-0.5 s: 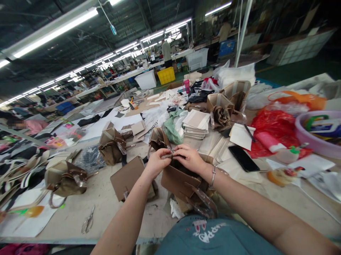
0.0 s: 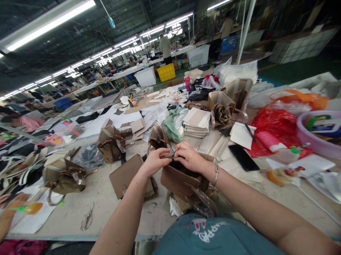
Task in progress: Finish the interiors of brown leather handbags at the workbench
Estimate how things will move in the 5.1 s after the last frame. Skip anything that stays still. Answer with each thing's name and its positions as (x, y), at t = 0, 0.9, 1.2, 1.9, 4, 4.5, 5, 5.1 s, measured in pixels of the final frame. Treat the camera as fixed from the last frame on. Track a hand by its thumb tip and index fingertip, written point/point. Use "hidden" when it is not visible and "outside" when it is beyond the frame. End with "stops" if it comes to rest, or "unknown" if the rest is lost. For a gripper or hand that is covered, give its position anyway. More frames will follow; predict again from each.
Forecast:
brown leather handbag: (184, 182) (185, 181) (185, 182) (183, 181) hidden (162, 177) (176, 191) (177, 196)
small metal scissors: (87, 218) (87, 218) (87, 218) (87, 218) (75, 222) (88, 212) (123, 185) (135, 173)
left hand: (172, 161)/(172, 152) (170, 157)/(173, 158) (170, 158)/(174, 158) (169, 152)/(170, 154) (78, 220)/(79, 221) unknown
right hand: (176, 159)/(176, 160) (176, 158)/(172, 151) (174, 158)/(172, 156) (173, 154)/(173, 155) unknown

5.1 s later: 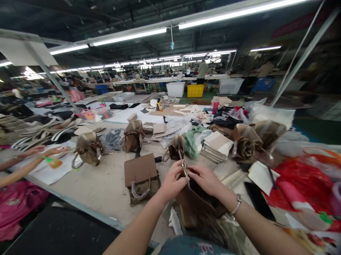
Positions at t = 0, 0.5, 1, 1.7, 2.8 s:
brown leather handbag: (199, 203) (206, 207) (205, 203) (206, 202) (206, 200)
small metal scissors: (184, 168) (196, 177) (208, 172) (206, 177) (200, 173)
left hand: (186, 178)/(190, 172) (195, 178)/(196, 171) (188, 180)/(185, 167) (187, 176)/(188, 173) (189, 178)/(188, 172)
right hand: (190, 171)/(186, 170) (194, 178)/(186, 162) (202, 168)/(196, 159) (204, 185)/(201, 172) (199, 182)/(199, 173)

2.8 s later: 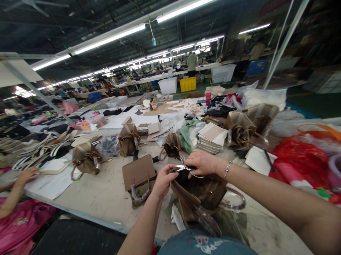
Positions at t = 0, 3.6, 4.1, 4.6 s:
brown leather handbag: (197, 194) hidden (162, 207) (198, 205)
small metal scissors: (185, 169) (119, 194) stops
right hand: (189, 177)/(190, 168) (218, 193)/(213, 187) (186, 177)/(180, 161) (202, 186)/(198, 155)

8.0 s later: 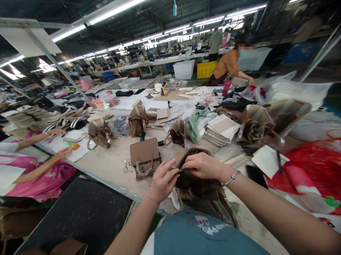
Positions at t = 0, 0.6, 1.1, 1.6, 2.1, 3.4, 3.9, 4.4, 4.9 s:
brown leather handbag: (198, 183) (199, 182) (198, 181) (197, 181) (196, 181) (194, 179) (193, 176) (190, 173) (190, 174)
left hand: (176, 176)/(179, 170) (176, 175)/(180, 173) (175, 176)/(180, 174) (174, 173)/(174, 164) (174, 169)/(174, 166) (176, 165)/(175, 162) (175, 160)/(176, 164) (178, 155)/(174, 160) (177, 155)/(174, 161)
right hand: (189, 169)/(183, 170) (191, 171)/(187, 170) (186, 172)/(182, 172) (185, 167)/(184, 170) (180, 163)/(182, 165) (184, 153)/(184, 148) (183, 153)/(186, 153) (188, 153)/(183, 142) (188, 146)/(189, 145)

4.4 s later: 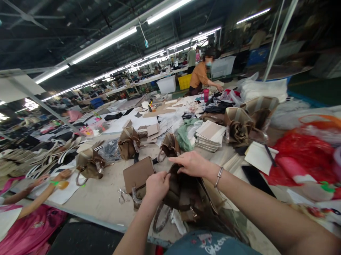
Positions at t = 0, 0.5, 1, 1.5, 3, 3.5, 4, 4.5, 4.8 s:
brown leather handbag: (184, 193) (184, 194) (184, 191) (185, 188) (185, 181) (184, 182) (185, 180) stops
left hand: (169, 175)/(166, 181) (168, 175)/(166, 182) (174, 170)/(170, 169) (175, 167)/(171, 164) (183, 162)/(181, 162) (182, 169)/(181, 167) (185, 170)/(183, 168) (188, 158)/(187, 158) (186, 159)/(188, 160)
right hand: (178, 171)/(170, 160) (177, 164)/(178, 162) (175, 163)/(176, 163) (193, 188)/(197, 158) (198, 163)/(204, 166) (195, 162)/(198, 164) (195, 162)/(195, 160) (196, 162)/(192, 152) (197, 162)/(194, 153)

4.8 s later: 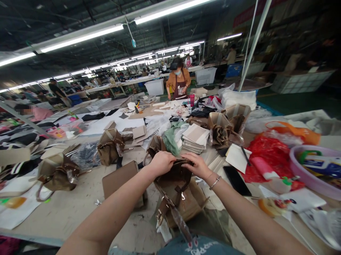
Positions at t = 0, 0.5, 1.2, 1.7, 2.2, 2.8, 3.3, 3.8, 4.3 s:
left hand: (173, 162)/(175, 163) (173, 163)/(177, 164) (173, 162)/(176, 163) (177, 167)/(176, 167) (175, 158)/(171, 161) (176, 158)/(171, 160) (174, 158)/(170, 161) (170, 157)/(165, 159) (171, 156)/(167, 158)
right hand: (184, 165)/(181, 156) (185, 162)/(181, 156) (186, 163)/(181, 159) (184, 163)/(182, 165) (182, 160)/(179, 157) (182, 157)/(184, 161) (177, 158)/(180, 160) (176, 158)/(182, 163) (178, 161)/(184, 164)

